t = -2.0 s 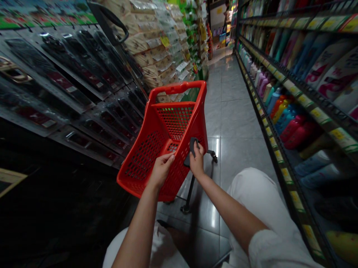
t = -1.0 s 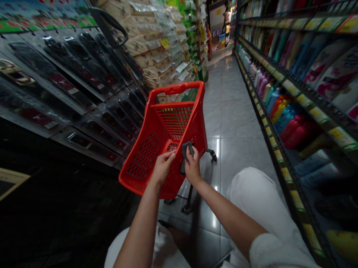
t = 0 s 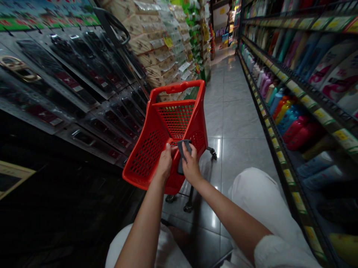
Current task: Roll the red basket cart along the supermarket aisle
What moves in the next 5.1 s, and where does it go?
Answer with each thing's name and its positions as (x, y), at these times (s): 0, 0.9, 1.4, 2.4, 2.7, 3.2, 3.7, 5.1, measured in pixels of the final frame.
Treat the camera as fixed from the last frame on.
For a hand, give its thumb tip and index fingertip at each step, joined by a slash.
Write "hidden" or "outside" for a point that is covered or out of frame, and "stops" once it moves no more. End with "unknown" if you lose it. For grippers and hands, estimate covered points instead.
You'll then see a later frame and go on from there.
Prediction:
dark grey cleaning cloth: (183, 151) (185, 161) (186, 166) (194, 163) (192, 166) (185, 166) (186, 157) (177, 169)
left hand: (169, 143)/(183, 147) (165, 141)/(182, 145) (167, 141)/(183, 144) (169, 141)/(182, 144) (177, 144)/(182, 145) (177, 158)/(180, 163) (178, 152)/(184, 155) (161, 148)/(183, 156)
right hand: (185, 159)/(182, 143) (189, 169)/(182, 156) (190, 174)/(185, 160) (193, 167)/(195, 156) (192, 171)/(193, 159) (187, 172)/(185, 157) (190, 166)/(184, 150) (187, 176)/(172, 169)

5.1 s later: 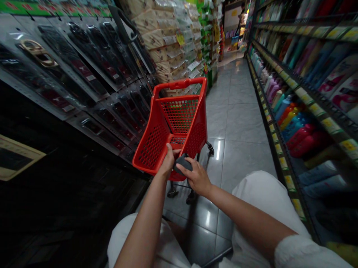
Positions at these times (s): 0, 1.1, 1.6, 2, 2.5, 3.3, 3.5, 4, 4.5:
dark grey cleaning cloth: (182, 164) (184, 165) (190, 152) (196, 160) (195, 167) (189, 156) (193, 165) (193, 163) (193, 167)
left hand: (169, 142)/(188, 152) (186, 148)/(184, 156) unknown
right hand: (191, 172)/(177, 163) (190, 176)/(178, 167) (191, 160)/(193, 145) (197, 169)/(196, 153) (195, 171)/(195, 158) (191, 166)/(190, 151) (194, 171)/(191, 156) (194, 171)/(192, 155) (193, 174)/(192, 159)

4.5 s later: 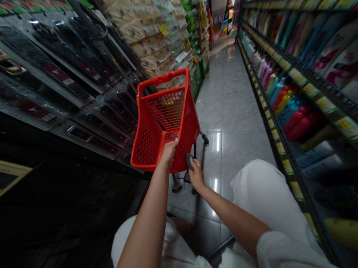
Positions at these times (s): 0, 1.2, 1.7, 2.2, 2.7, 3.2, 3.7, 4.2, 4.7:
dark grey cleaning cloth: (189, 163) (190, 161) (185, 161) (180, 162) (190, 142) (193, 139) (192, 147) (192, 150) (192, 153)
left hand: (181, 137)/(182, 145) (181, 137)/(183, 144) (181, 137)/(181, 145) (175, 157)/(170, 165) (189, 152)/(186, 159) (194, 150)/(194, 151) (192, 151)/(192, 152) (182, 138)/(191, 146) (183, 139)/(189, 148)
right hand: (190, 170)/(188, 155) (188, 164)/(189, 156) (185, 164)/(183, 153) (182, 167)/(180, 153) (193, 148)/(185, 135) (199, 144)/(188, 137) (198, 150)/(187, 140) (200, 157)/(188, 147) (199, 160)/(189, 148)

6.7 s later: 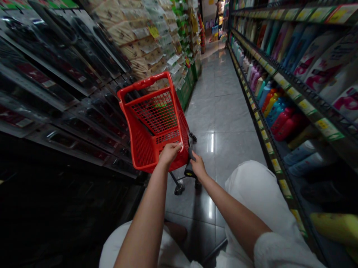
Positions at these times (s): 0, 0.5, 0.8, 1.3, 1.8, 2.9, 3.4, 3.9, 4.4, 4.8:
dark grey cleaning cloth: (191, 159) (189, 159) (188, 157) (189, 162) (192, 164) (183, 156) (195, 147) (201, 140) (205, 140) (204, 146)
left hand: (183, 143)/(178, 153) (183, 143)/(177, 153) (184, 142)/(178, 151) (184, 141)/(177, 151) (184, 140)/(177, 150) (169, 156)/(169, 156) (181, 151)/(181, 152) (188, 150)/(189, 149) (191, 152)/(193, 150) (191, 153)/(193, 154)
right hand: (191, 159)/(188, 148) (189, 161)/(190, 150) (188, 162)/(188, 149) (190, 165)/(188, 153) (193, 167)/(192, 156) (185, 161)/(184, 146) (196, 155)/(190, 143) (206, 149)/(197, 137) (210, 149)/(202, 136) (208, 153)/(203, 140)

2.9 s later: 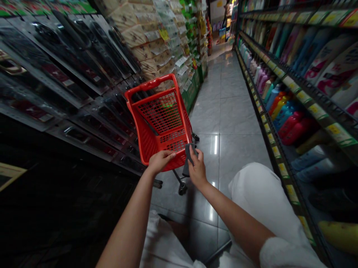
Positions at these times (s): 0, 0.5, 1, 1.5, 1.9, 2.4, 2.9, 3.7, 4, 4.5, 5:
red plastic shopping cart: (161, 124) (163, 125) (165, 126) (166, 126) (166, 126) (165, 127) (163, 128) (157, 131) (159, 129) (159, 127) (160, 125)
dark grey cleaning cloth: (189, 155) (201, 147) (208, 140) (212, 141) (210, 146) (208, 151) (210, 147) (204, 143) (209, 135) (208, 142) (208, 144)
left hand: (175, 154)/(175, 155) (188, 150)/(188, 151) (195, 150)/(196, 149) (198, 151)/(199, 149) (198, 152)/(199, 154) (192, 153)/(191, 159) (198, 150)/(196, 156) (198, 149)/(197, 154) (200, 147)/(198, 154) (200, 147)/(198, 154) (201, 143)/(199, 153)
right hand: (191, 160)/(191, 145) (202, 154)/(196, 143) (213, 149)/(203, 137) (216, 149)/(209, 136) (214, 154)/(210, 140) (210, 155)/(210, 143) (209, 153)/(210, 140) (210, 150)/(202, 138) (213, 144)/(204, 133) (215, 149)/(207, 136) (213, 150)/(204, 139)

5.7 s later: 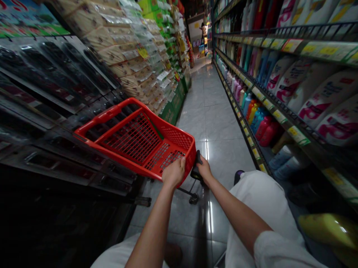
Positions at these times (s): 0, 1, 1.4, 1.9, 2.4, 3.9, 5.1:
red plastic shopping cart: (143, 142) (144, 141) (144, 141) (142, 142) (142, 142) (141, 142) (138, 148)
dark grey cleaning cloth: (196, 162) (192, 173) (190, 178) (193, 153) (192, 157) (190, 151) (186, 157)
left hand: (184, 157)/(184, 163) (187, 154)/(186, 161) (186, 152)/(184, 159) (185, 152)/(184, 159) (186, 151)/(185, 158) (180, 165)/(182, 158) (176, 174)/(173, 175)

